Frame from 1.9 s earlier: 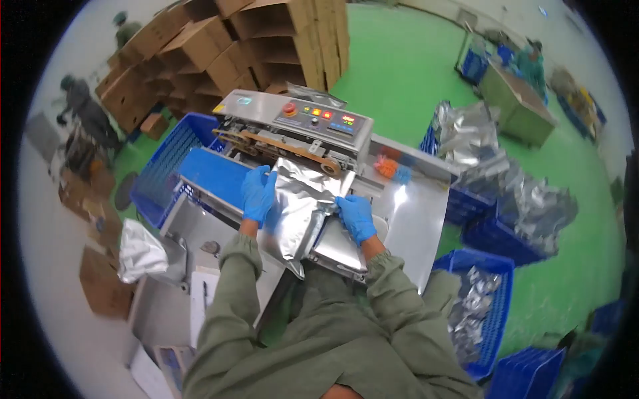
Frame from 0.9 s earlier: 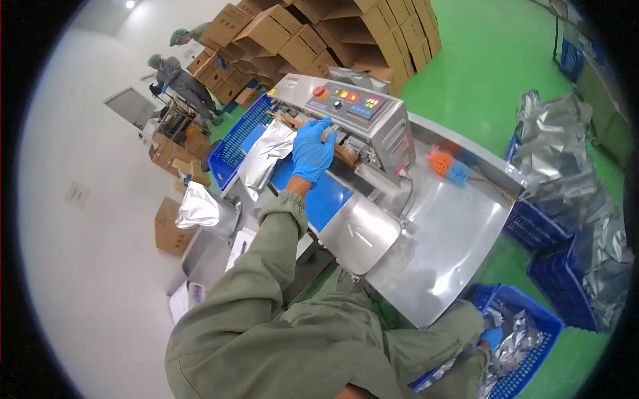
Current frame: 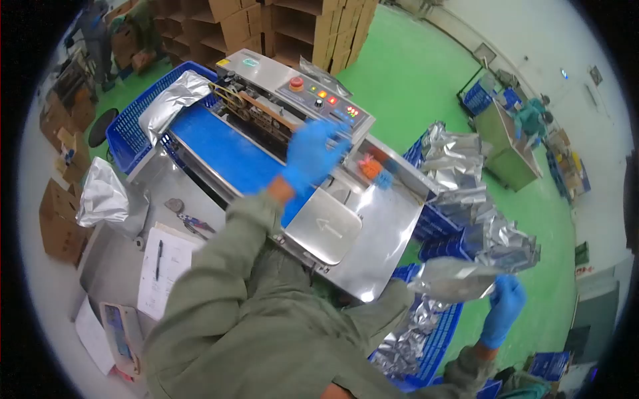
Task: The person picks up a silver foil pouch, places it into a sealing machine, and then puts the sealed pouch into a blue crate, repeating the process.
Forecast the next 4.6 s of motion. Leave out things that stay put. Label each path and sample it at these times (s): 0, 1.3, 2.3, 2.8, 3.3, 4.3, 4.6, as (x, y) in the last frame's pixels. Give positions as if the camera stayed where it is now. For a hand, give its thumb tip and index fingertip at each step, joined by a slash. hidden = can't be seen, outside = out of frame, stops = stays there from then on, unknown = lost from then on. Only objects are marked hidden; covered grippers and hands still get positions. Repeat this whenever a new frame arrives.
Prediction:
silver foil pouch: (454, 280) (337, 189) (309, 207) (254, 167) (163, 117) stops
silver foil pouch: hidden hidden hidden hidden (386, 319) (458, 288) (418, 225)
left hand: (346, 144)/(347, 128) (311, 158)/(314, 168) (293, 156)/(283, 166) (292, 151)/(291, 144) (361, 236)/(361, 236) (395, 273)/(402, 247) (370, 227)/(376, 197)
right hand: (503, 277)/(498, 291) (399, 235)/(398, 240) (355, 207)/(352, 216) (304, 181)/(301, 186) (414, 312)/(416, 315) (490, 299)/(490, 288) (477, 272)/(476, 253)

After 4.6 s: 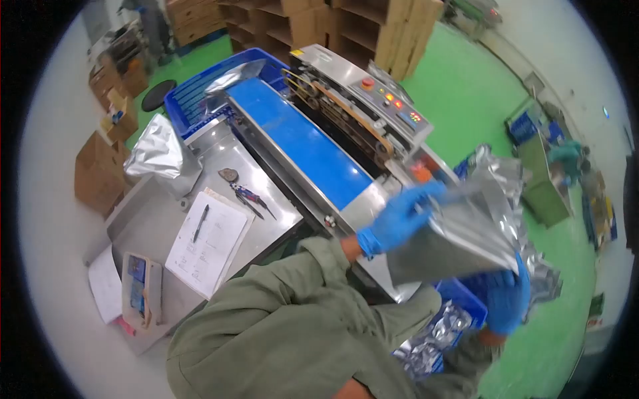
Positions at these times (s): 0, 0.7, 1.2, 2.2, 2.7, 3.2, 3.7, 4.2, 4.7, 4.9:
silver foil pouch: (457, 234) (452, 215) (444, 217) (364, 171) (364, 165) (285, 81) stops
silver foil pouch: hidden hidden hidden hidden hidden (429, 351) (458, 318) (444, 212) (412, 199) (406, 192)
left hand: (429, 211)/(437, 186) (402, 160)/(404, 162) (391, 166)/(387, 170) (340, 130)/(332, 129) (382, 210)/(381, 211) (425, 246)/(423, 242) (408, 258)/(405, 252) (403, 181)/(411, 167) (377, 157)/(381, 159) (368, 146)/(370, 145)
right hand: (512, 268)/(512, 252) (424, 240)/(426, 242) (448, 233)/(444, 240) (389, 180)/(384, 188) (447, 281)/(444, 280) (416, 326)/(420, 330) (478, 308)/(480, 307) (486, 249)/(481, 245) (429, 232)/(437, 235) (436, 227)/(439, 232)

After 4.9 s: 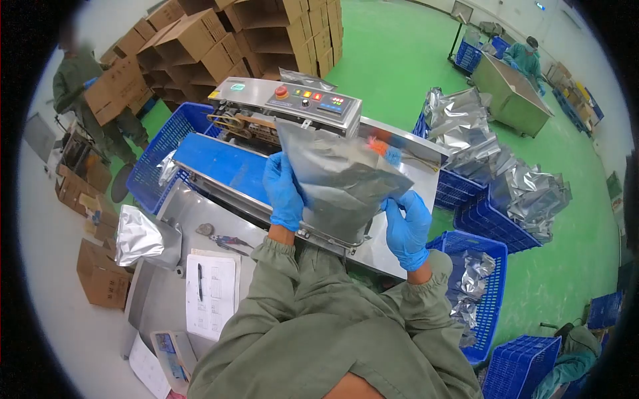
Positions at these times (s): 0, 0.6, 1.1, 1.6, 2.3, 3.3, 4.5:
silver foil pouch: (339, 183) (355, 204) (330, 198) (290, 175) (173, 151) stops
silver foil pouch: hidden hidden hidden hidden (434, 314) (453, 228) (365, 203)
left hand: (287, 157)/(290, 154) (322, 168)/(320, 176) (302, 159)/(297, 166) (282, 157)/(281, 153) (382, 209)/(379, 208) (398, 226)/(401, 206) (329, 165)/(326, 174)
right hand: (384, 202)/(389, 206) (404, 202)/(404, 210) (372, 188)/(372, 194) (314, 176)/(317, 180) (445, 318)/(446, 319) (522, 230)/(512, 234) (407, 202)/(404, 210)

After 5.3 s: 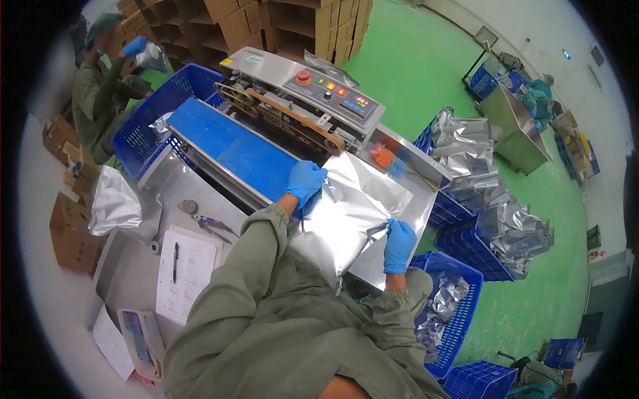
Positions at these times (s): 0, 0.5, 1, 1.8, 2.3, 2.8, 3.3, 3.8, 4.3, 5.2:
silver foil pouch: (349, 214) (311, 196) (348, 208) (352, 190) (379, 188) (352, 212) (336, 206) (319, 201) (333, 214) (333, 211)
left hand: (325, 171)/(318, 176) (299, 152)/(289, 162) (324, 170)/(322, 175) (321, 150)/(322, 162) (347, 151)/(349, 161) (325, 172)/(319, 184) (313, 161)/(306, 171) (311, 148)/(306, 159) (313, 165)/(311, 172) (323, 157)/(317, 165)
right hand: (395, 221)/(390, 229) (361, 203)/(359, 211) (402, 233)/(400, 239) (419, 217)/(416, 211) (423, 208)/(416, 207) (395, 216)/(388, 221) (377, 205)/(374, 214) (363, 203)/(359, 212) (379, 217)/(375, 225) (384, 209)/(378, 218)

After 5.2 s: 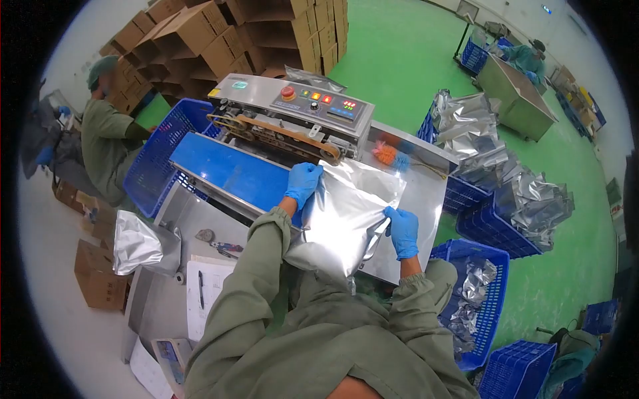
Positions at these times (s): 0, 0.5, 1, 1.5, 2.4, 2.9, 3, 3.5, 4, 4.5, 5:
silver foil pouch: (344, 217) (306, 202) (267, 178) (194, 153) (194, 153) hidden hidden hidden hidden hidden hidden
silver foil pouch with label: hidden hidden hidden hidden hidden hidden hidden (453, 336) (486, 250) (359, 320) (381, 240)
left hand: (321, 167)/(318, 176) (290, 153)/(285, 162) (262, 184)/(259, 175) (356, 245)/(356, 247) (399, 267)/(396, 266) (383, 274)/(379, 270) (375, 275)/(373, 272) (376, 277)/(374, 273) (396, 242)/(398, 212) (329, 196)/(324, 178) (320, 156)/(329, 168)
right hand: (390, 208)/(387, 218) (350, 196)/(349, 207) (304, 185)/(306, 190) (455, 316)/(453, 319) (439, 316)/(435, 321) (433, 318)/(434, 320) (429, 318)/(430, 320) (464, 324)/(465, 324) (536, 267)/(537, 262) (410, 232)/(418, 221) (418, 212)/(413, 217)

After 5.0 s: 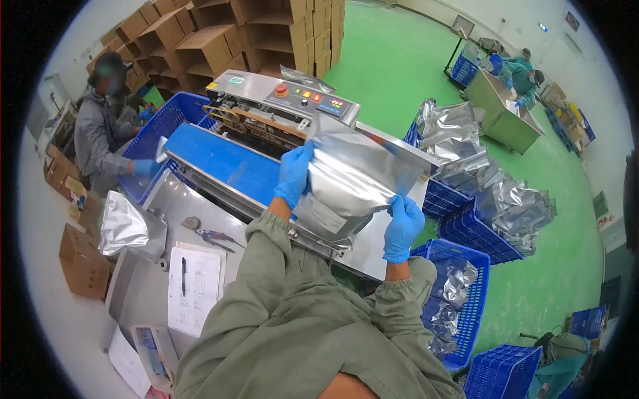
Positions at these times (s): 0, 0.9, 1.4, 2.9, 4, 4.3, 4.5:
silver foil pouch with label: (354, 182) (299, 185) (308, 155) (225, 137) hidden hidden hidden
silver foil pouch with label: hidden hidden hidden (482, 241) (331, 183) (337, 185) (353, 194)
left hand: (307, 144)/(315, 156) (289, 155)/(287, 167) (293, 160)/(295, 159) (394, 234)/(403, 214) (286, 156)/(296, 164) (293, 146)/(297, 157) (315, 156)/(314, 167)
right hand: (396, 198)/(391, 202) (352, 189)/(351, 200) (300, 181)/(303, 185) (507, 274)/(508, 269) (372, 192)/(372, 191) (393, 195)/(388, 198) (400, 201)/(395, 208)

